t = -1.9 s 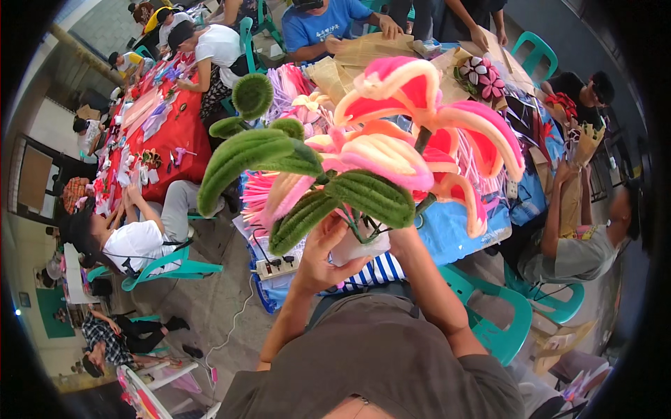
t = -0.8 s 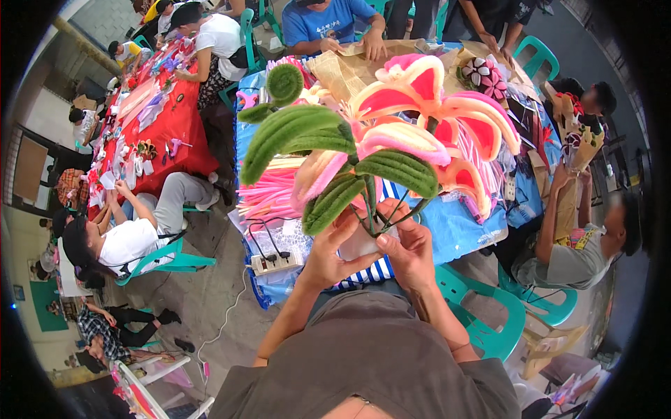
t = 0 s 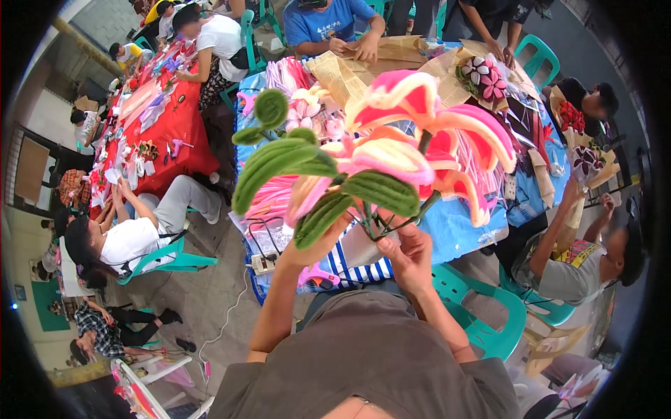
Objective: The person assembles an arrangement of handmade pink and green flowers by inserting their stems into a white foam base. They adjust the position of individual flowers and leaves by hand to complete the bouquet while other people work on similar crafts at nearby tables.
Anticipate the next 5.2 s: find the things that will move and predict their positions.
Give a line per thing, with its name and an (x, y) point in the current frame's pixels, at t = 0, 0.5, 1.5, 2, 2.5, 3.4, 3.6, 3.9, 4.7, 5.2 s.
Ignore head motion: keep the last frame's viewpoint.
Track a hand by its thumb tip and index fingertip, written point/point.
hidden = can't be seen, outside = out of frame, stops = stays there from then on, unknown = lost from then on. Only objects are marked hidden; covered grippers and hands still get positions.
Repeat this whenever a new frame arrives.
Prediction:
pink and green flower bouquet in white foam base: (369, 171) (373, 177) (417, 167) (410, 179) (404, 186) (398, 193) (381, 203) (378, 210) (369, 217) (367, 224)
left hand: (352, 222)/(355, 201) (359, 226)/(362, 207) (368, 230)/(371, 215) (377, 229)/(380, 207) (377, 234)/(379, 203) (373, 249)/(369, 210) (357, 244)/(352, 211) (351, 244)/(347, 213) (352, 244)/(352, 218) (351, 243)/(353, 220)
right hand: (376, 244)/(377, 214) (380, 248)/(381, 218) (413, 241)/(404, 218) (408, 250)/(398, 227) (409, 253)/(398, 231) (404, 259)/(396, 227) (404, 261)/(402, 218) (403, 265)/(403, 220) (400, 267)/(401, 223) (397, 269)/(397, 222)

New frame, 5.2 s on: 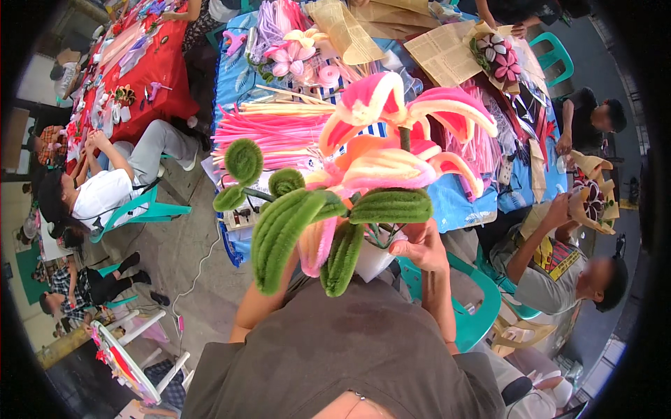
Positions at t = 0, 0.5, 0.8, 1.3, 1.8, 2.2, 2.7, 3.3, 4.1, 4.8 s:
pink and green flower bouquet in white foam base: (356, 193) (359, 187) (356, 176) (354, 180) (355, 183) (355, 184) (358, 184) (353, 169) (353, 181) (358, 176)
left hand: (335, 211)/(339, 184) (335, 206)/(341, 183) (342, 200)/(349, 181) (340, 197)/(351, 186) (342, 207)/(345, 198) (340, 201)/(346, 196) (334, 201)/(341, 197) (345, 195)/(360, 189) (347, 213)/(359, 207) (346, 210)/(360, 205)
right hand: (387, 253)/(393, 196) (391, 251)/(395, 193) (390, 249)/(394, 191) (389, 249)/(389, 203) (390, 252)/(393, 206) (393, 252)/(395, 207) (394, 256)/(396, 208) (391, 255)/(394, 212) (396, 263)/(394, 206) (395, 265)/(400, 215)

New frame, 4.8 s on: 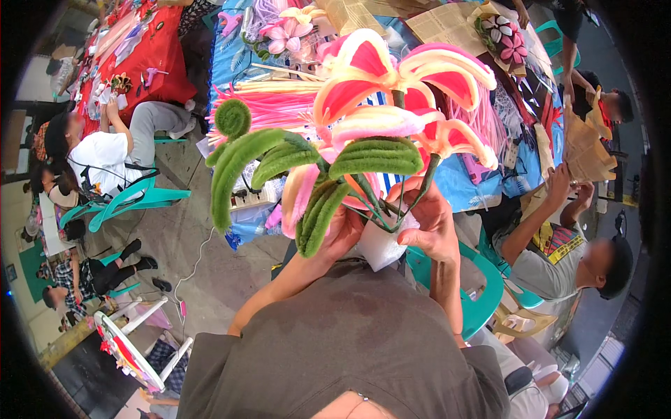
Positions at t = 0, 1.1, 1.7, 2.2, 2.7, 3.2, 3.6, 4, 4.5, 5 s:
pink and green flower bouquet in white foam base: (356, 149) (365, 128) (368, 119) (367, 122) (347, 108) (318, 95) (315, 104) (327, 111) (350, 96) (352, 91)
left hand: (344, 187)/(359, 182) (332, 208)/(341, 190) (341, 212)/(343, 196) (342, 218)/(358, 207) (387, 207)/(391, 202) (390, 181)/(395, 168) (405, 182)/(410, 172) (427, 194)/(427, 185) (400, 238)/(367, 168) (376, 197)/(346, 150)
right hand: (397, 246)/(403, 191) (396, 217)/(412, 179) (393, 208)/(421, 194) (386, 210)/(408, 193) (378, 202)/(394, 176) (364, 202)/(381, 173) (374, 195)/(383, 169) (388, 186)/(403, 161) (387, 182)/(391, 169) (385, 171)/(386, 162)

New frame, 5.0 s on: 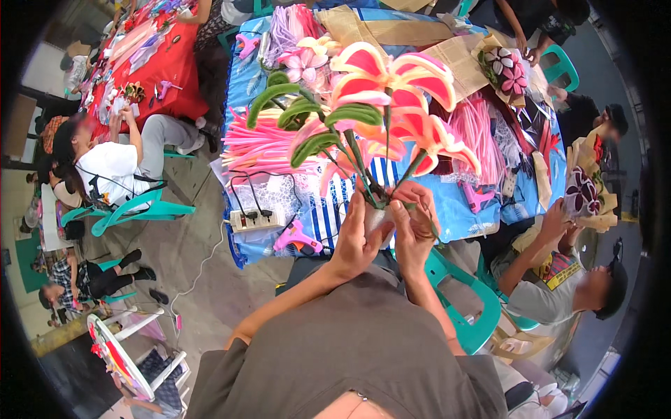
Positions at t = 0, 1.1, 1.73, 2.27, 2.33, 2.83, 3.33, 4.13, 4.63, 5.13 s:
pink and green flower bouquet in white foam base: (367, 128) (351, 113) (362, 120) (361, 115) (364, 113) (377, 106) (365, 89) (296, 109) (272, 102) (250, 96)
left hand: (383, 225)/(359, 182) (375, 207)/(345, 181) (377, 226)/(350, 187) (369, 223)/(348, 181) (368, 222)/(347, 180) (355, 210)/(345, 168) (359, 197)/(327, 153) (326, 192)/(302, 167) (310, 168)/(303, 148) (288, 156)/(276, 135)
right hand: (393, 202)/(395, 193) (398, 189)/(397, 182) (410, 177)/(394, 175) (401, 170)/(390, 166) (401, 169)/(390, 167) (397, 165)/(392, 153) (387, 158)/(382, 139) (365, 165)/(365, 144) (345, 153)/(346, 130) (299, 162)/(305, 133)

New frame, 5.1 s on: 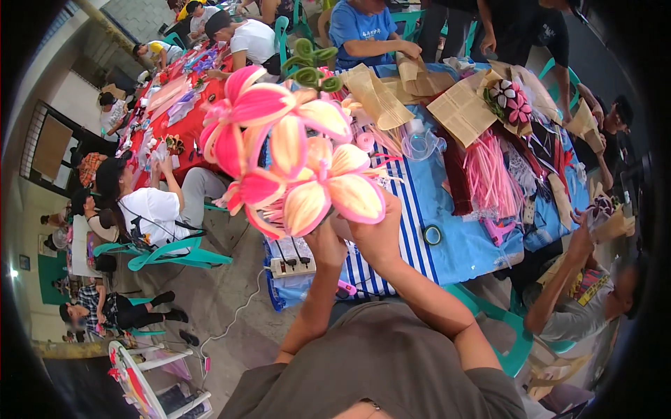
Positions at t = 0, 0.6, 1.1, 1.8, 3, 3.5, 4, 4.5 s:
pink and green flower bouquet in white foam base: (294, 157) (262, 165) (284, 159) (328, 134) (272, 143) (304, 131) (279, 137) (273, 140)
left hand: (325, 205)/(315, 188) (301, 212)/(297, 189) (326, 207)/(316, 195) (354, 195)/(331, 174) (294, 192)/(297, 167) (334, 192)/(327, 172) (283, 192)/(315, 167) (279, 190)/(311, 163)
right hand: (334, 207)/(337, 185) (312, 212)/(313, 202) (334, 196)/(332, 178) (378, 174)/(372, 162) (348, 191)/(346, 187) (368, 181)/(364, 168) (328, 175)/(325, 169) (318, 175)/(319, 176)

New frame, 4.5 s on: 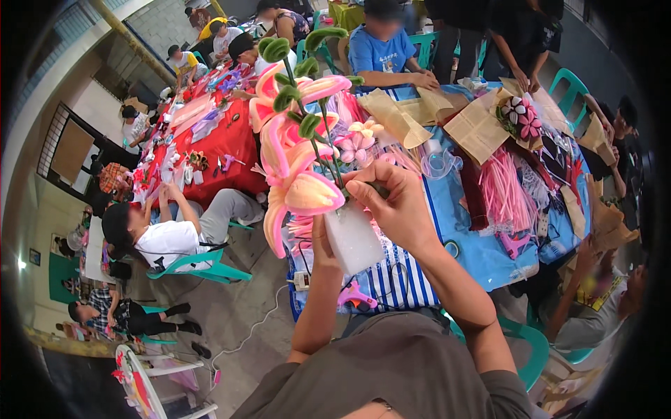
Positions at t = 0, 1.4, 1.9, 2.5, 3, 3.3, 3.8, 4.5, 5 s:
pink and green flower bouquet in white foam base: (309, 157) (271, 157) (270, 152) (280, 155) (354, 143) (324, 111) (295, 125) (321, 113) (331, 114)
left hand: (313, 202)/(341, 179) (312, 222)/(306, 192) (318, 217)/(317, 189) (323, 223)/(322, 196) (355, 209)/(325, 181) (347, 190)/(325, 172) (331, 201)/(302, 171) (334, 184)/(327, 159) (372, 204)/(317, 164)
right hand: (350, 188)/(351, 189) (354, 178)/(354, 176) (343, 189)/(339, 172) (351, 181)/(353, 182) (368, 160)/(370, 155) (372, 157)/(374, 159) (350, 168)/(350, 153) (357, 167)/(358, 146) (362, 178)/(365, 161)

